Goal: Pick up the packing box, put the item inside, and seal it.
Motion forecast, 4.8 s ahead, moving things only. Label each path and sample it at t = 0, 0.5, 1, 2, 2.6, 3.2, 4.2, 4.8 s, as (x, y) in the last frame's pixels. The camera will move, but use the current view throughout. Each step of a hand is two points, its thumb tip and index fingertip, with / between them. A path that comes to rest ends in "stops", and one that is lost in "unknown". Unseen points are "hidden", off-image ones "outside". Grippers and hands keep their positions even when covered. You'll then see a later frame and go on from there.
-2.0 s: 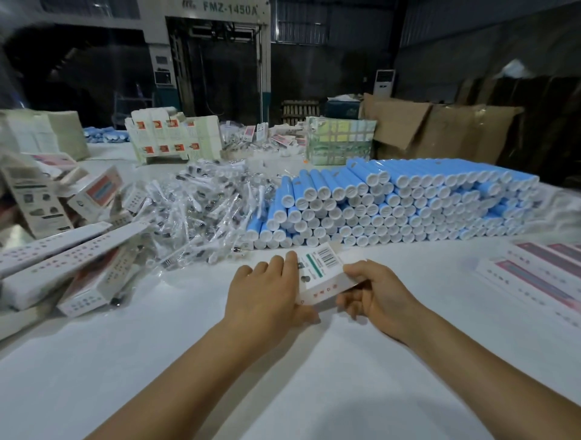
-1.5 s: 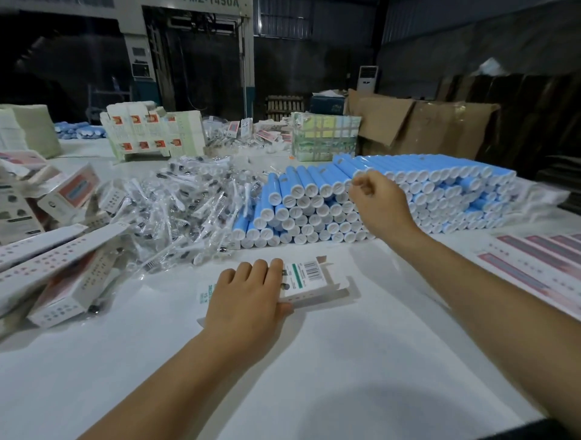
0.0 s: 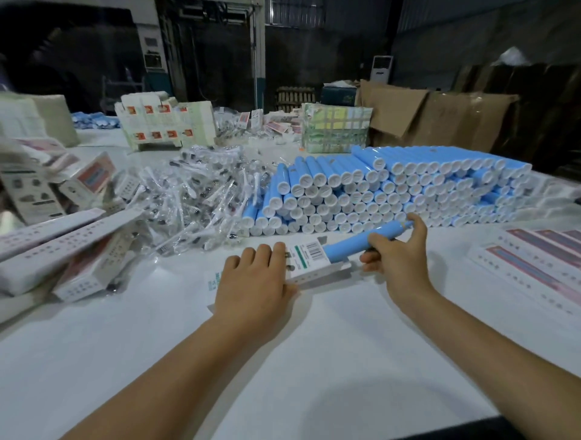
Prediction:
white toothbrush packing box: (277, 271) (279, 271) (273, 280) (275, 263) (277, 266) (273, 260) (279, 274) (291, 266)
plastic-wrapped brush head: hidden hidden (205, 233) (363, 230) (345, 247) hidden hidden hidden
left hand: (299, 277)/(280, 237) (300, 279)/(281, 236) (293, 282)/(283, 254) (296, 271)/(278, 229) (299, 282)/(279, 238) (296, 272)/(276, 227) (296, 297)/(282, 254) (313, 288)/(289, 247)
right hand: (373, 238)/(403, 214) (341, 221)/(331, 231) (222, 236)/(217, 237) (383, 230)/(383, 216) (354, 247)/(351, 239) (365, 238)/(356, 232) (326, 253)/(323, 252) (326, 246)/(325, 239)

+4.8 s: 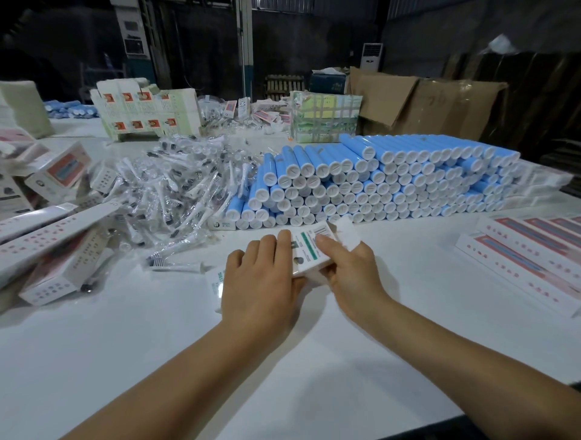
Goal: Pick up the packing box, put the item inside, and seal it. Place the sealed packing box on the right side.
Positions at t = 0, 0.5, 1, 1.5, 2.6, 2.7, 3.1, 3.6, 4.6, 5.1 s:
white toothbrush packing box: (277, 260) (277, 262) (274, 263) (271, 267) (270, 268) (268, 264) (275, 251) (258, 257) (552, 247) (580, 259)
left hand: (300, 283)/(275, 241) (293, 288)/(273, 243) (292, 287)/(272, 240) (287, 287)/(267, 239) (289, 293)/(267, 243) (289, 288)/(265, 239) (298, 258)/(269, 213) (250, 227)/(278, 233) (261, 267)/(285, 267) (292, 285)/(303, 275)
right hand: (313, 240)/(312, 231) (335, 228)/(310, 239) (332, 237)/(317, 222) (319, 245)/(320, 218) (314, 248)/(316, 222) (318, 246)/(319, 222) (317, 238)/(311, 218) (266, 287)/(270, 235) (562, 252)/(555, 240) (453, 206)/(441, 202)

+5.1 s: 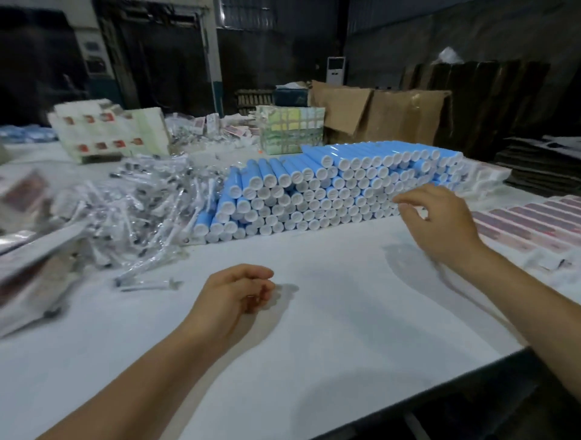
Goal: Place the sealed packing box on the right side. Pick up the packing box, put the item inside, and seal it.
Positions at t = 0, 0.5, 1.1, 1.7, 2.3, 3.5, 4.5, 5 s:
white toothbrush packing box: (18, 240) (18, 240) outside outside (238, 285) (228, 265) (205, 287) (196, 289)
blue toothbrush handle: (317, 155) (317, 155) (317, 155) (317, 155) (317, 155) (306, 141) hidden hidden
plastic-wrapped brush head: (147, 285) (147, 285) (147, 285) (147, 285) (147, 285) (147, 285) (147, 285) (134, 280)
left hand: (262, 291)/(271, 279) (266, 295)/(273, 292) outside (26, 208)/(49, 187) (280, 308)/(266, 255) (276, 304)/(260, 266) (270, 285)/(250, 241) unknown
right hand: (403, 205)/(393, 202) (283, 289)/(273, 297) (289, 285)/(272, 288) (284, 283)/(273, 288) (295, 262)/(288, 263) (308, 139)/(312, 140) (324, 221)/(313, 232) (146, 273)/(139, 277)

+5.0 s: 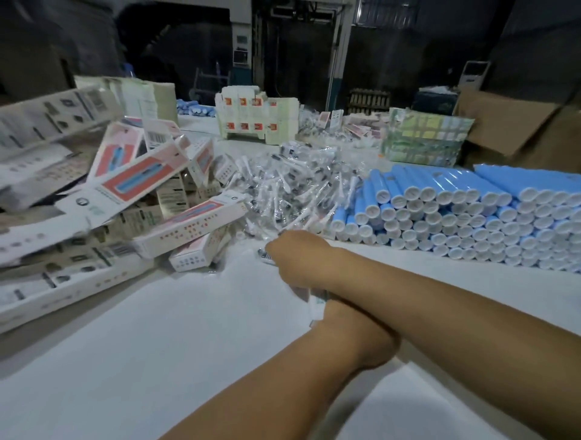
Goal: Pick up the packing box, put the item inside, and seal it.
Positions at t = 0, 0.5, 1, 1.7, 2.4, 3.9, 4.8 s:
white toothbrush packing box: (389, 301) (384, 302) (397, 291) (393, 274) (396, 293) (406, 291) (403, 291)
plastic-wrapped brush head: (277, 258) (392, 203) (468, 271) hidden hidden hidden hidden
right hand: (288, 254)/(279, 255) (388, 204)/(391, 171) (469, 263)/(489, 261) (456, 275)/(439, 269) (433, 277)/(438, 267) (456, 273)/(448, 254) (446, 278)/(440, 254)

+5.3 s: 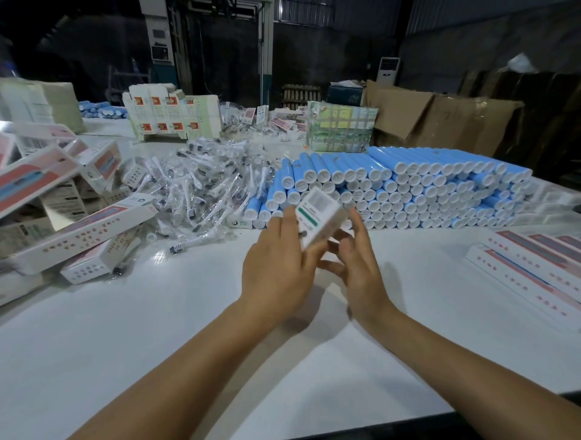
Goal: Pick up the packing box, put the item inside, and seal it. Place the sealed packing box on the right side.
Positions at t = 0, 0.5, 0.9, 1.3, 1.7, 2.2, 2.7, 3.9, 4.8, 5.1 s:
white toothbrush packing box: (298, 231) (273, 256) (297, 251) (519, 223) (570, 259) (494, 243) stops
white toothbrush packing box: (85, 233) (85, 233) (85, 233) (85, 233) (85, 233) (85, 233) (85, 233) (79, 195) (293, 269) (277, 272)
left hand: (323, 233)/(299, 200) (259, 223)/(286, 230) (285, 262)/(299, 243) (290, 259)/(308, 242) (302, 263)/(311, 249) (295, 271)/(311, 266) (299, 275)/(308, 271) (99, 181)/(110, 169) (322, 281)/(310, 236) (314, 278)/(303, 238)
right hand: (337, 238)/(344, 206) (282, 288)/(288, 229) (309, 273)/(296, 232) (467, 240)/(461, 204) (555, 265)/(555, 250) (460, 194)/(451, 209) (322, 277)/(310, 280) (324, 281)/(314, 285) (338, 256)/(328, 258) (352, 230)/(344, 240)

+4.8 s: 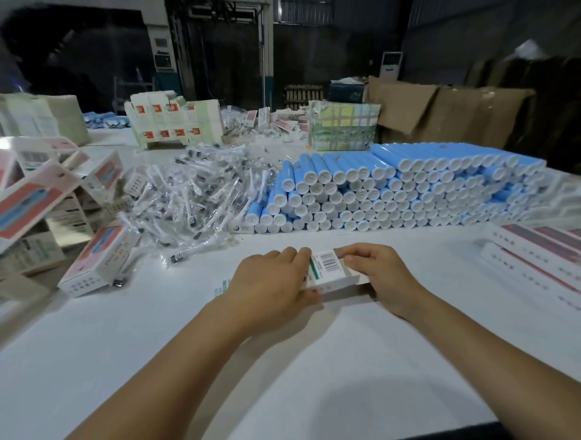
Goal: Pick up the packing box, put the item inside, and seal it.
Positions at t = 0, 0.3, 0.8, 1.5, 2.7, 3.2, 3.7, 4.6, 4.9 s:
white toothbrush packing box: (290, 279) (279, 282) (274, 282) (278, 277) (264, 281) (265, 283) (266, 284) (278, 265) (273, 259)
blue toothbrush handle: (307, 167) (307, 167) (295, 166) (379, 184) hidden hidden hidden hidden hidden
plastic-wrapped brush head: (200, 249) (200, 249) (200, 249) (200, 249) (200, 249) (184, 240) (269, 178) hidden hidden
left hand: (325, 287)/(312, 240) (317, 284)/(305, 243) (316, 289)/(306, 251) (320, 281)/(305, 246) (311, 278)/(295, 239) unknown
right hand: (343, 260)/(332, 262) (356, 232)/(347, 243) (303, 163)/(300, 167) (367, 184)/(421, 137) (360, 225)/(352, 229) (190, 267)/(179, 267) (261, 167)/(259, 168) (354, 221)/(341, 223) (349, 236)/(335, 245)

